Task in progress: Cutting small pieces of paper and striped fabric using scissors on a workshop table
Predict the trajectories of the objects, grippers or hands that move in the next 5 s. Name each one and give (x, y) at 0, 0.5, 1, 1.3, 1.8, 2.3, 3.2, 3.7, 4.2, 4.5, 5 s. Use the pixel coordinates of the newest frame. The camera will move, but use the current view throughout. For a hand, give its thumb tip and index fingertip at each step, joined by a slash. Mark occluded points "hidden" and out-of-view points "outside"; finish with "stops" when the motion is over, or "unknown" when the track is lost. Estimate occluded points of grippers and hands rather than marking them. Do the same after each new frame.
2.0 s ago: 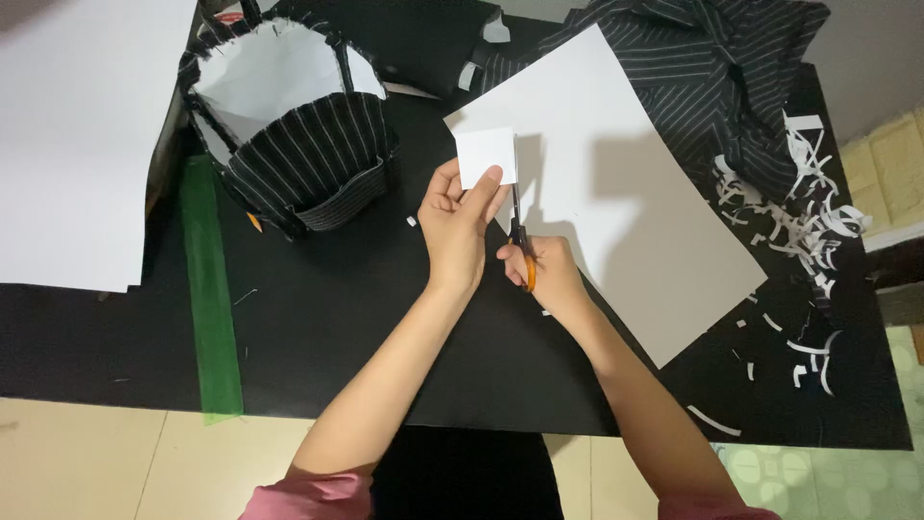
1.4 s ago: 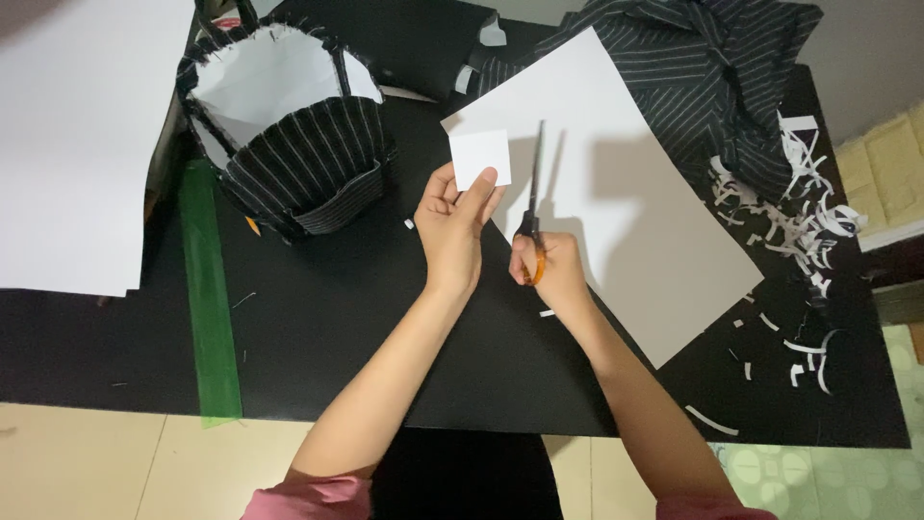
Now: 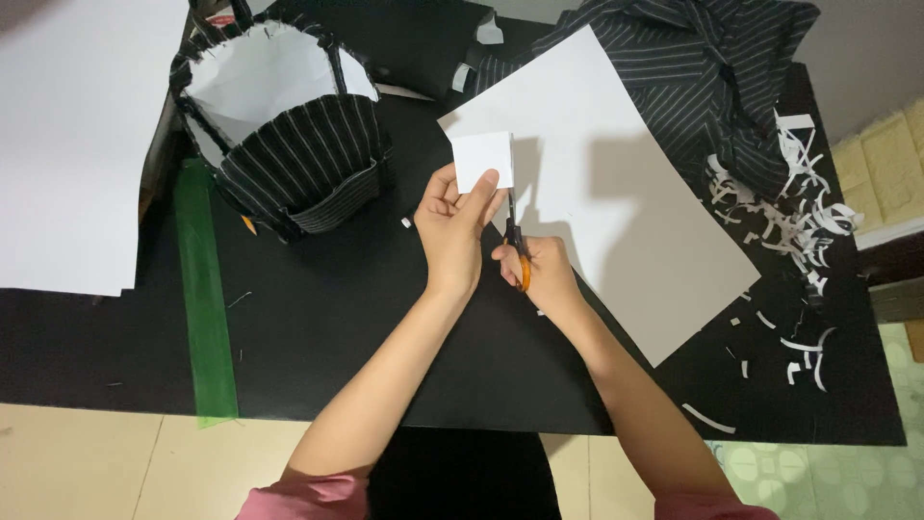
small white paper square: (482, 159) (480, 155) (408, 210) (419, 227) (379, 164) (326, 134) (489, 150) (471, 152) (450, 143) (472, 152) (473, 157)
orange-handled scissors: (514, 231) (545, 207) (581, 195) (569, 196) (564, 215) (564, 215) (564, 215) (567, 186) (526, 208) (511, 226) (513, 225)
left hand: (491, 175)/(476, 163) (491, 171)/(477, 163) (405, 227)/(416, 221) (418, 244)/(419, 242) (262, 170)/(259, 161) (295, 100)/(283, 130) (487, 164)/(485, 162) (475, 164)/(477, 171) (462, 152)/(457, 143) (483, 166)/(483, 151) (490, 170)/(488, 156)
right hand: (489, 242)/(507, 282) (516, 224)/(523, 250) (571, 220)/(598, 232) (573, 223)/(592, 225) (402, 151)/(403, 142) (341, 113)/(346, 106) (566, 229)/(599, 236) (578, 219)/(583, 231) (528, 228)/(507, 239) (498, 249)/(509, 260) (493, 240)/(512, 265)

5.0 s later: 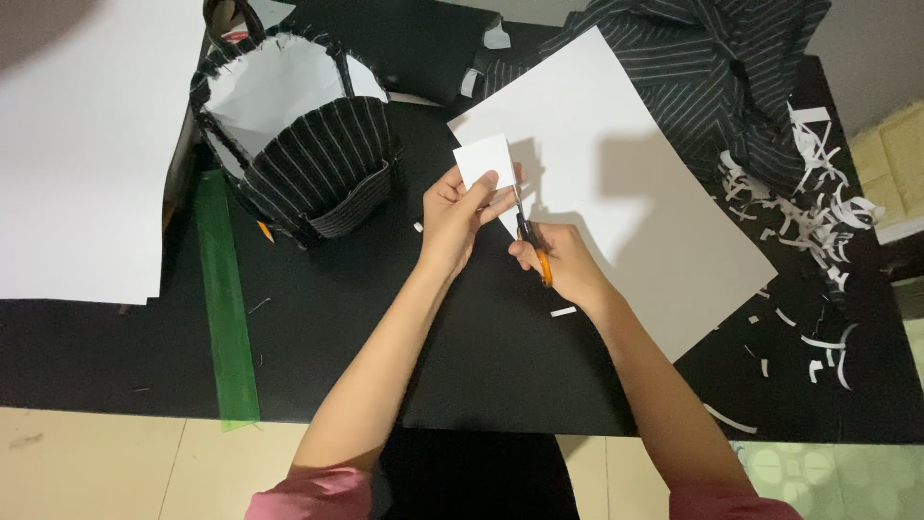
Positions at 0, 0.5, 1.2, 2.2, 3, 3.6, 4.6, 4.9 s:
small white paper square: (484, 162) (481, 160) (480, 160) (493, 167) (504, 156) (491, 150) stops
orange-handled scissors: (524, 227) (522, 224) (523, 224) (528, 223) (554, 198) (527, 224) stops
left hand: (500, 174)/(498, 160) (498, 174)/(495, 156) (498, 173)/(494, 154) (509, 176)/(508, 160) (489, 173)/(489, 175) (496, 171)/(485, 162) (502, 173)/(476, 147) (500, 172)/(474, 146)
right hand: (504, 242)/(524, 267) (503, 243)/(526, 268) (506, 241)/(522, 268) (515, 240)/(522, 263) (535, 230)/(522, 235) (505, 235)/(514, 257) stops

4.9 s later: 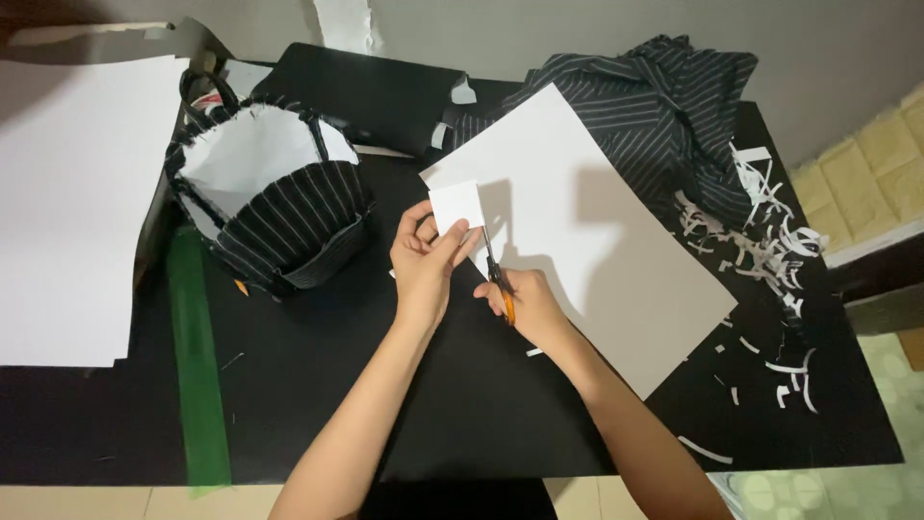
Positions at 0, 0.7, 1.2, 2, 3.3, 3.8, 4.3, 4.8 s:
left hand: (466, 225)/(441, 201) (465, 224)/(440, 200) (473, 229)/(451, 206) (452, 219)/(434, 200) (455, 224)/(428, 190) (458, 220)/(438, 193) (469, 223)/(465, 212) (472, 221)/(467, 215)
right hand: (479, 287)/(489, 308) (480, 288)/(486, 305) (482, 285)/(487, 305) (473, 289)/(484, 320) (478, 290)/(502, 321) stops

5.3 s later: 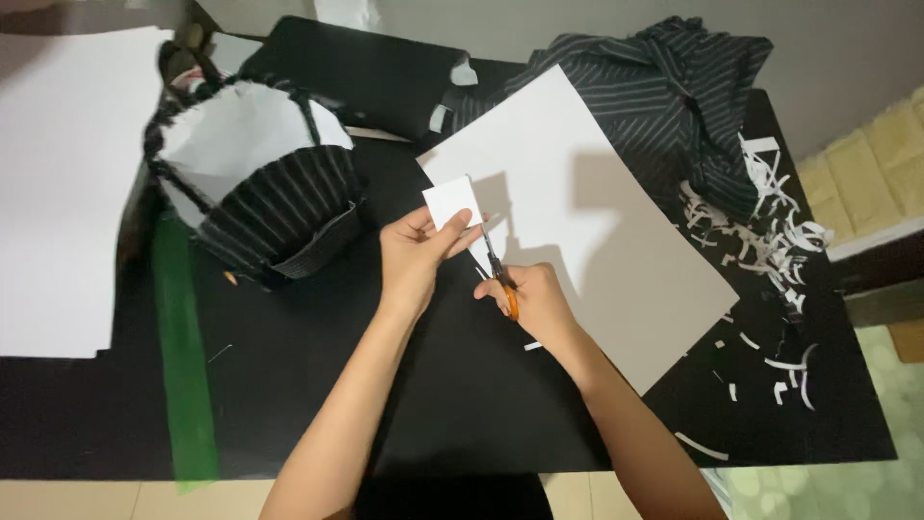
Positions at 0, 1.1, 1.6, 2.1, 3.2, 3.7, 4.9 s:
small white paper square: (452, 202) (314, 194) (297, 190) (426, 341) (448, 351) (406, 344) (408, 348)
orange-handled scissors: (495, 264) (544, 251) (578, 248) (503, 373) (471, 374) stops
large white sheet with notched corner: (577, 227) (577, 227) (577, 227) (577, 227) (691, 195) (779, 117) hidden
left hand: (472, 214)/(466, 203) (314, 214)/(310, 221) (286, 204)/(287, 224) (411, 343)/(417, 349) (447, 357)/(434, 365) (408, 349)/(399, 353) unknown
right hand: (473, 286)/(497, 313) (521, 265)/(564, 249) (539, 247)/(578, 224) (489, 360)/(509, 352) (808, 101)/(786, 89) outside (514, 400)/(507, 364)

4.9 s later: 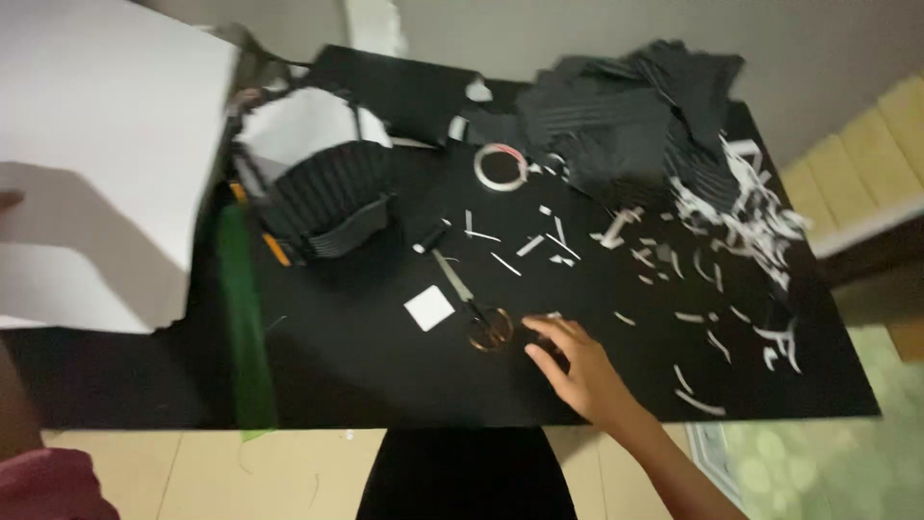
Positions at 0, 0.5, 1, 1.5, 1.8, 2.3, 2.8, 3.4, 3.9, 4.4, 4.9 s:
dark striped fabric: (635, 123) (635, 123) (635, 123) (635, 123) (635, 123) (635, 123) (635, 123) (635, 123) (665, 120) (632, 104) (634, 125)
roll of tape: (501, 168) (501, 168) (501, 168) (501, 168) (501, 168) (501, 168) (501, 168) (501, 168) (501, 168) (501, 168) (576, 191)
white paper scraps: (534, 243) (534, 243) (585, 257) (619, 260) (650, 248) (716, 227) stops
right hand: (528, 351)/(520, 322) (505, 336)/(490, 286) (532, 290)/(532, 253) (467, 283)/(470, 245) (592, 270)/(602, 240) (604, 323)/(593, 288) (679, 406)/(651, 360) (577, 249)/(587, 217) (612, 201)/(623, 188) (685, 34)/outside (584, 205)/(597, 177)

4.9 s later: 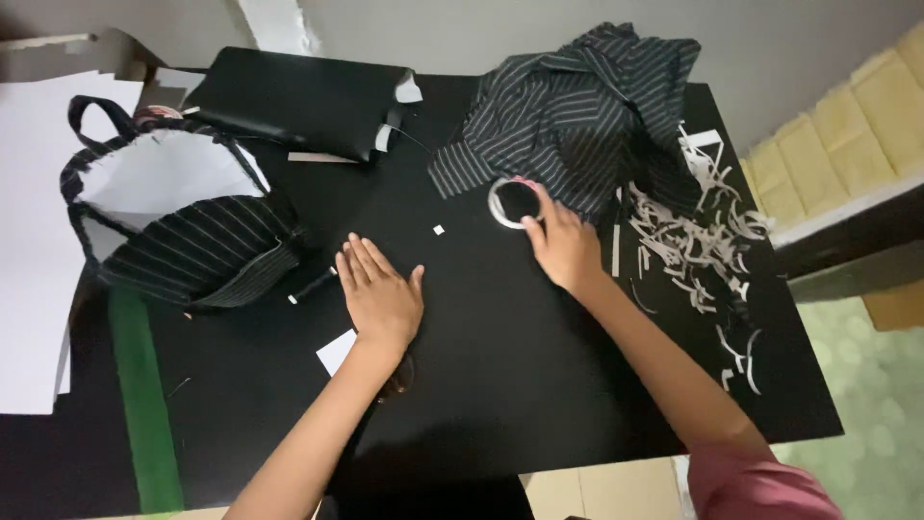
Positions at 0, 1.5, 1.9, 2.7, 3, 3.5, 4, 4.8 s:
dark striped fabric: (580, 123) (580, 123) (580, 123) (580, 123) (580, 123) (582, 121) (579, 170) (581, 171)
roll of tape: (515, 202) (318, 189) stops
white paper scraps: (671, 243) (671, 243) (671, 243) (690, 253) (694, 246) stops
left hand: (420, 268)/(367, 246) (307, 355)/(300, 322) (390, 322)/(376, 281) (375, 318)/(377, 287) (398, 243)/(403, 211) (425, 184)/(426, 177) (423, 278)/(426, 260) (449, 326)/(434, 291)
right hand: (521, 221)/(536, 187) (365, 160)/(378, 164) (440, 262)/(452, 228) (608, 224)/(635, 203) (546, 198)/(553, 174) (564, 167)/(560, 159) (475, 275)/(479, 255) (477, 318)/(477, 273)

